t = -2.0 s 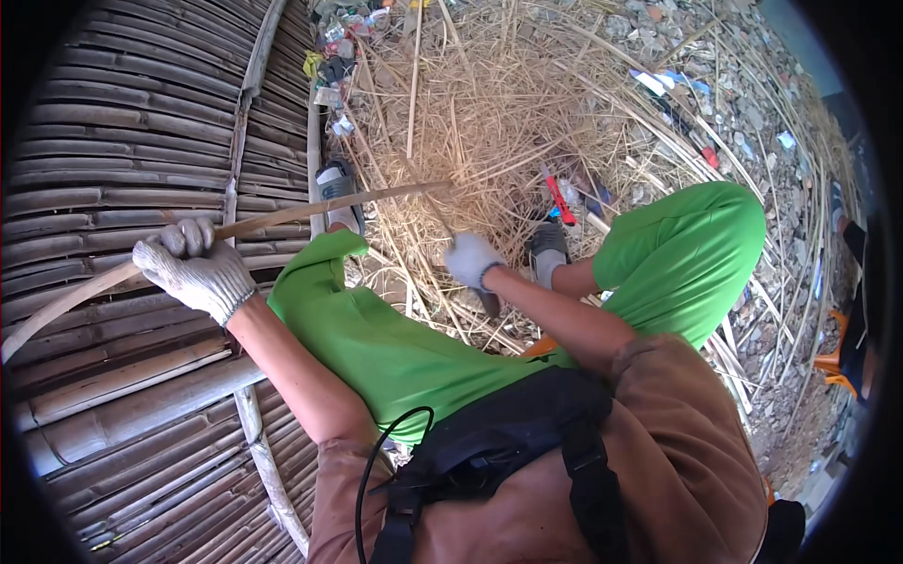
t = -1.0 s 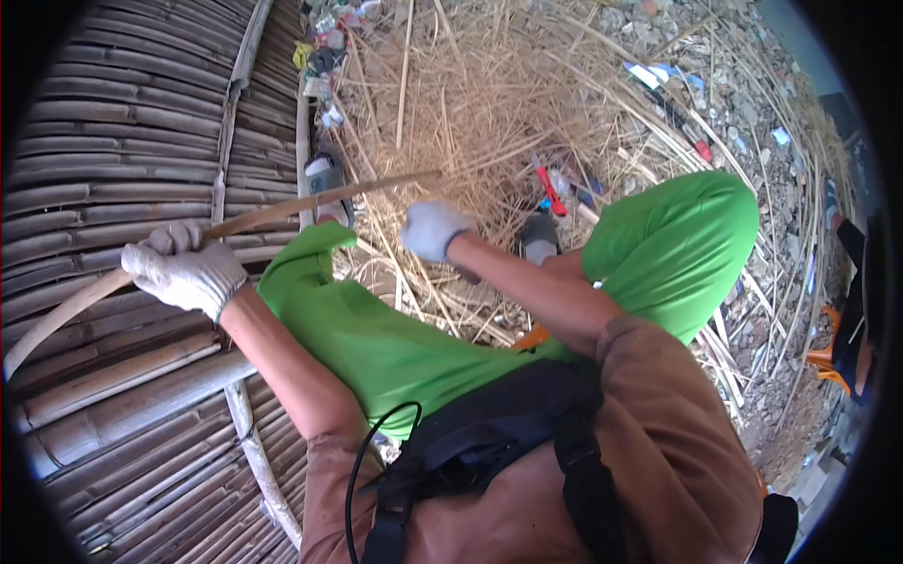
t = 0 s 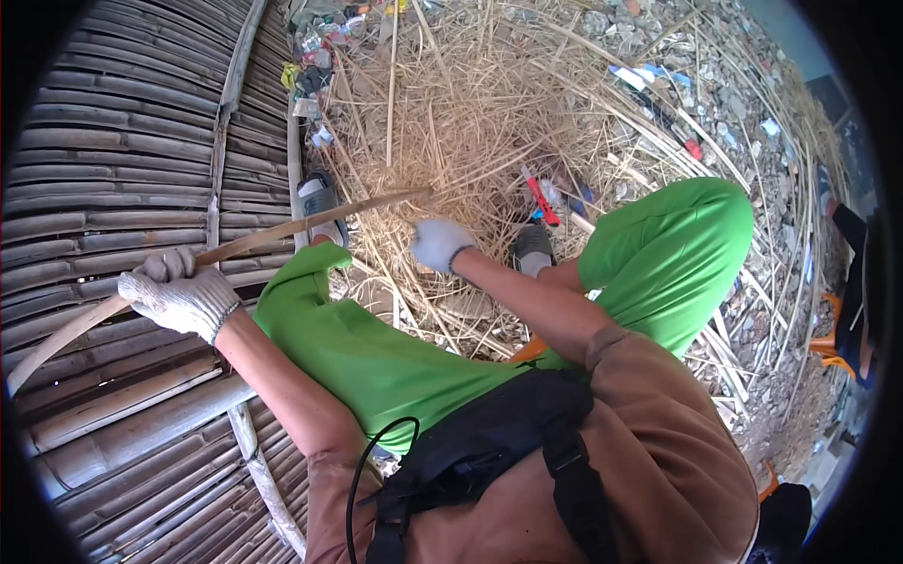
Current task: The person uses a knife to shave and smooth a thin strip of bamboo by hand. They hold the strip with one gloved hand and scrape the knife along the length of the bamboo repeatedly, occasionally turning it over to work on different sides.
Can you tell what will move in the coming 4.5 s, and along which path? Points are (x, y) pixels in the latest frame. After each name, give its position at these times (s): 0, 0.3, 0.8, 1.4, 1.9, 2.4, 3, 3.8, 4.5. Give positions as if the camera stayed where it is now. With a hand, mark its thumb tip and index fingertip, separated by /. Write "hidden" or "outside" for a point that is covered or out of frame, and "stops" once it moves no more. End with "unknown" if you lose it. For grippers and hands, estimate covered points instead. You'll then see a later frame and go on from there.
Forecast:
long thin bamboo strip: (219, 254) (218, 252) (209, 239) (226, 241) (209, 220) (228, 236) (232, 240) (222, 256) (221, 232)
large knife with curved wooden handle: (416, 226) (475, 229) (404, 237) (355, 246) (427, 221) (319, 223) (402, 231) (392, 230) (347, 240)
left hand: (123, 268)/(157, 292) (124, 260)/(156, 283) (126, 240)/(148, 262) (136, 254)/(140, 259) (125, 223)/(143, 223) (144, 231)/(163, 260) (152, 237)/(166, 267) (146, 250)/(160, 279) (140, 233)/(165, 262)
right hand: (424, 247)/(428, 243) (473, 258)/(478, 256) (396, 244)/(408, 244) (364, 253)/(374, 251) (427, 238)/(438, 242) (353, 247)/(360, 241) (404, 241)/(410, 237) (416, 246)/(421, 246) (354, 255)/(368, 254)

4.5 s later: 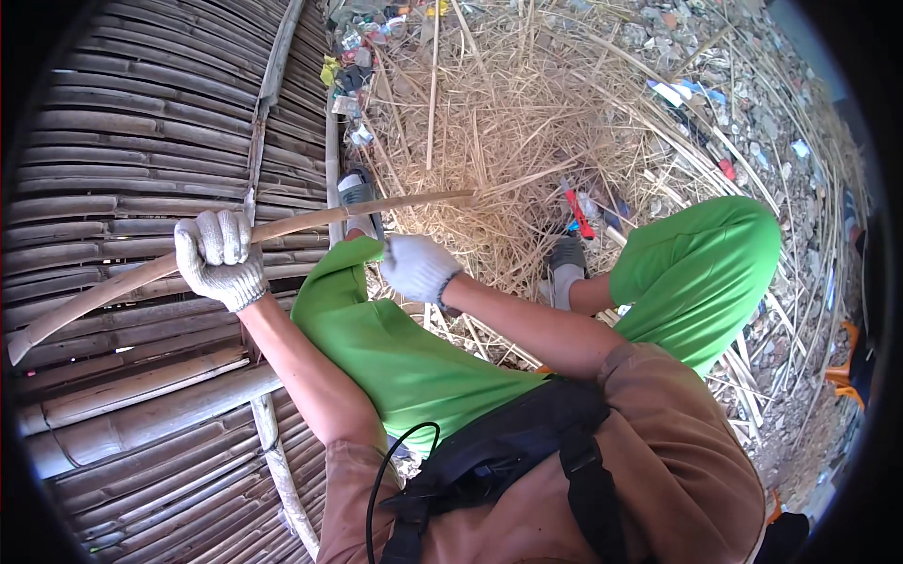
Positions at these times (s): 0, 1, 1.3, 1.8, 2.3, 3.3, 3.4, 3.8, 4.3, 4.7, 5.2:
long thin bamboo strip: (261, 233) (253, 156) outside (462, 115) (279, 226) (184, 210) (176, 205) (191, 206) (220, 227) (248, 243) (274, 265)
large knife with curved wooden handle: (384, 245) (464, 195) outside (594, 70) (438, 166) (417, 235) (372, 213) (456, 232) (467, 244) (392, 251) (387, 262)
left hand: (177, 230)/(201, 259) (309, 128)/(315, 126) outside (492, 140)/(461, 110) (97, 373)/(94, 338) (27, 199)/(49, 144) unknown
right hand: (390, 260)/(403, 260) (459, 215)/(466, 217) (486, 22)/(488, 25) (563, 47)/(563, 72) (411, 141)/(407, 175) (410, 252)/(431, 257) (357, 235)/(385, 245) (453, 261)/(461, 261) (451, 262)/(467, 269) (408, 282)/(422, 281) (410, 277)/(420, 280)

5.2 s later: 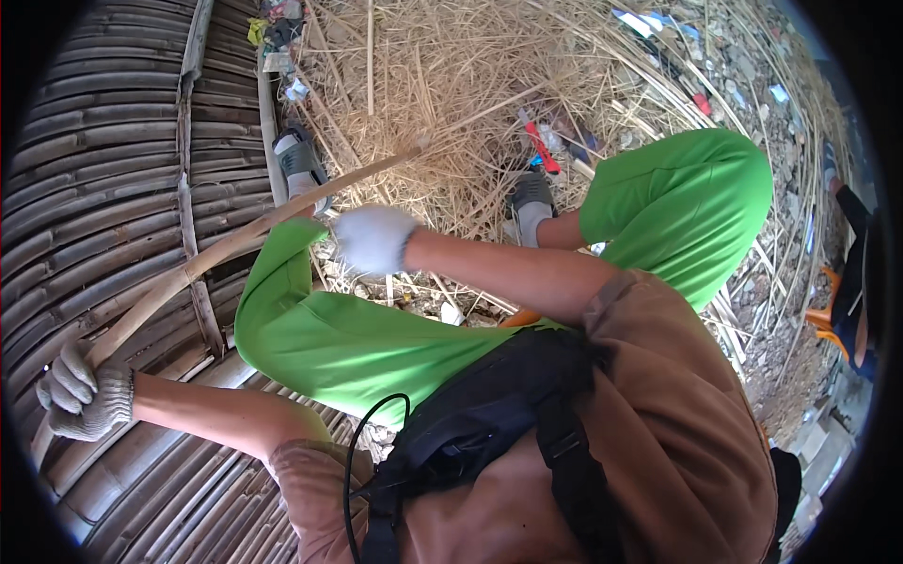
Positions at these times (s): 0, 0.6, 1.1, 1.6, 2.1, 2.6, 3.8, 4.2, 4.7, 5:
long thin bamboo strip: (212, 257) (226, 253) (218, 276) (113, 291) (103, 276) (138, 277) (133, 286) (179, 274) (207, 265) (227, 266)
large knife with curved wooden handle: (332, 226) (448, 201) (458, 193) (461, 182) (194, 240) (252, 236) (319, 197) (433, 185) (448, 180) (381, 209)
left hand: (57, 407)/(62, 409) (71, 417)/(75, 415) (76, 430)/(85, 428) unknown
right hand: (358, 239)/(371, 239) (442, 224)/(450, 224) (463, 226)/(465, 223) (465, 209)/(470, 204) (219, 253)/(258, 246) (269, 247)/(310, 249) (334, 215)/(359, 214) (429, 216)/(437, 217) (439, 211)/(448, 214) (402, 222)/(409, 225)

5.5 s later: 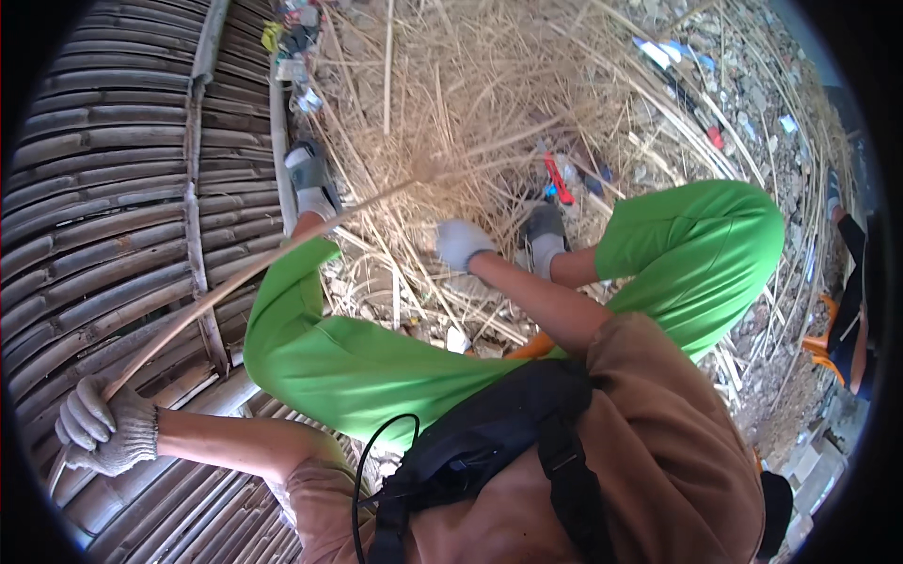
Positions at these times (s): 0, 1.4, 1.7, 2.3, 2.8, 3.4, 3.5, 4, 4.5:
long thin bamboo strip: (226, 288) (207, 240) (196, 232) (187, 244) (205, 199) (195, 227) (193, 227) (198, 224) (159, 154)
large knife with curved wooden handle: (436, 221) (445, 199) (448, 207) (432, 214) (457, 198) (391, 217) (357, 223) (403, 219) (458, 204)
left hand: (70, 450)/(83, 449) (32, 327)/(46, 346) (21, 319)/(30, 304) (28, 312)/(42, 311) (21, 279)/(31, 270) (31, 313)/(39, 298) (30, 314)/(36, 306) (31, 318)/(43, 313) (144, 128)/(168, 130)
right hand: (440, 249)/(447, 248) (448, 228)/(450, 227) (450, 234)/(453, 231) (440, 227)/(448, 230) (453, 238)/(452, 236) (394, 238)/(402, 244) (369, 240)/(376, 241) (407, 236)/(414, 238) (463, 236)/(470, 235)

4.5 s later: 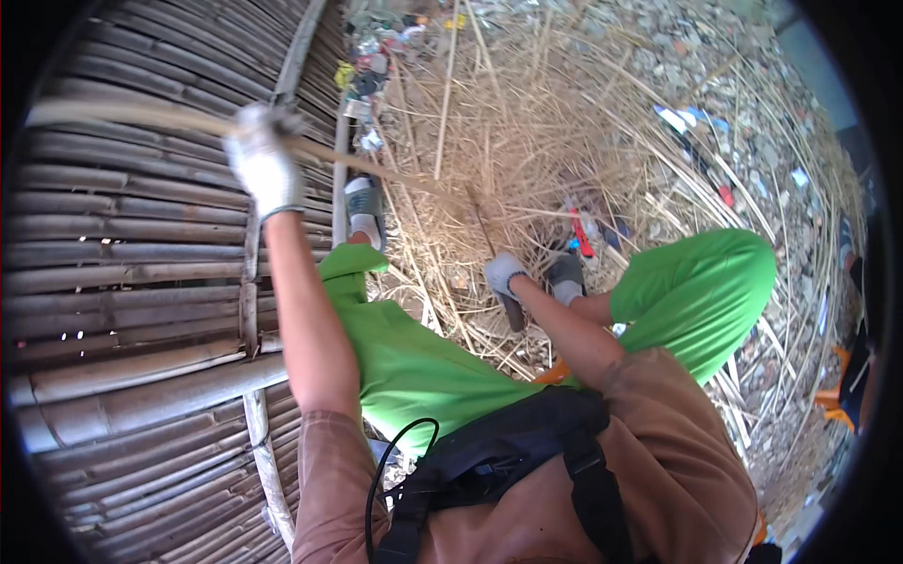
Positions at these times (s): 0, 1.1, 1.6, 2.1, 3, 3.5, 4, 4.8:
long thin bamboo strip: (261, 135) (220, 170) (266, 173) (256, 174) (207, 191) (243, 224) (170, 272) (254, 379)
large knife with curved wooden handle: (492, 251) (526, 222) (539, 198) (563, 159) (563, 159) (570, 144) (470, 169) (399, 337)
left hand: (256, 109)/(271, 120) (198, 169)/(226, 157) (227, 147)/(224, 124) (179, 161)/(192, 135) (176, 168)/(187, 126) (149, 209)/(152, 180) (82, 267)/(82, 221) (131, 392)/(121, 383)
right hand: (494, 279)/(500, 280) (524, 240)/(529, 238) (532, 208)/(545, 209) (574, 225)/(585, 224) (543, 202)/(567, 194) (560, 155)/(560, 163) (464, 198)/(464, 180) (404, 337)/(421, 333)

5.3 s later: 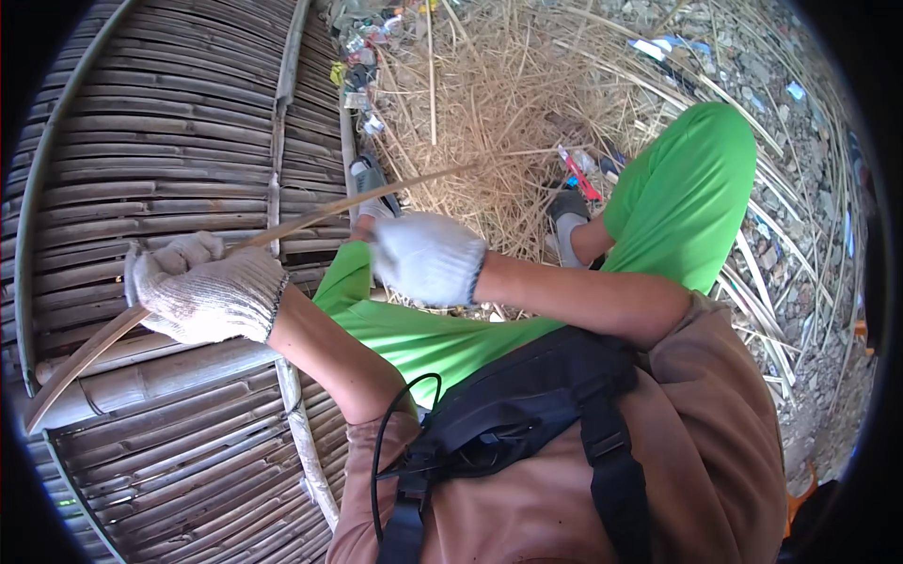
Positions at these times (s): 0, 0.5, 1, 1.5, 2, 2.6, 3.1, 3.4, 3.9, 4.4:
long thin bamboo strip: (254, 243) (253, 247) (257, 245) (247, 243) (254, 240) (259, 237) (258, 232) (261, 247) (275, 253) (290, 234)
large knife with curved wooden handle: (364, 233) (412, 224) (309, 229) (372, 207) (312, 218) (325, 212) (375, 207) (339, 227) (328, 242) (343, 233)
left hand: (155, 258)/(151, 260) (148, 269)/(147, 257) (148, 279)/(145, 265) (146, 258)/(147, 248) (150, 261)/(154, 249) (145, 252)/(150, 253) (146, 251)/(156, 252) (148, 269)/(160, 272) (150, 290)/(157, 303) (143, 286)/(148, 293)
right hand: (384, 248)/(393, 245) (401, 229)/(407, 229) (355, 250)/(366, 245) (378, 233)/(393, 235) (358, 231)/(383, 242) (359, 232)/(377, 235) (386, 231)/(402, 234) (371, 244)/(390, 245) (379, 260)/(390, 256) (385, 253)/(401, 256)

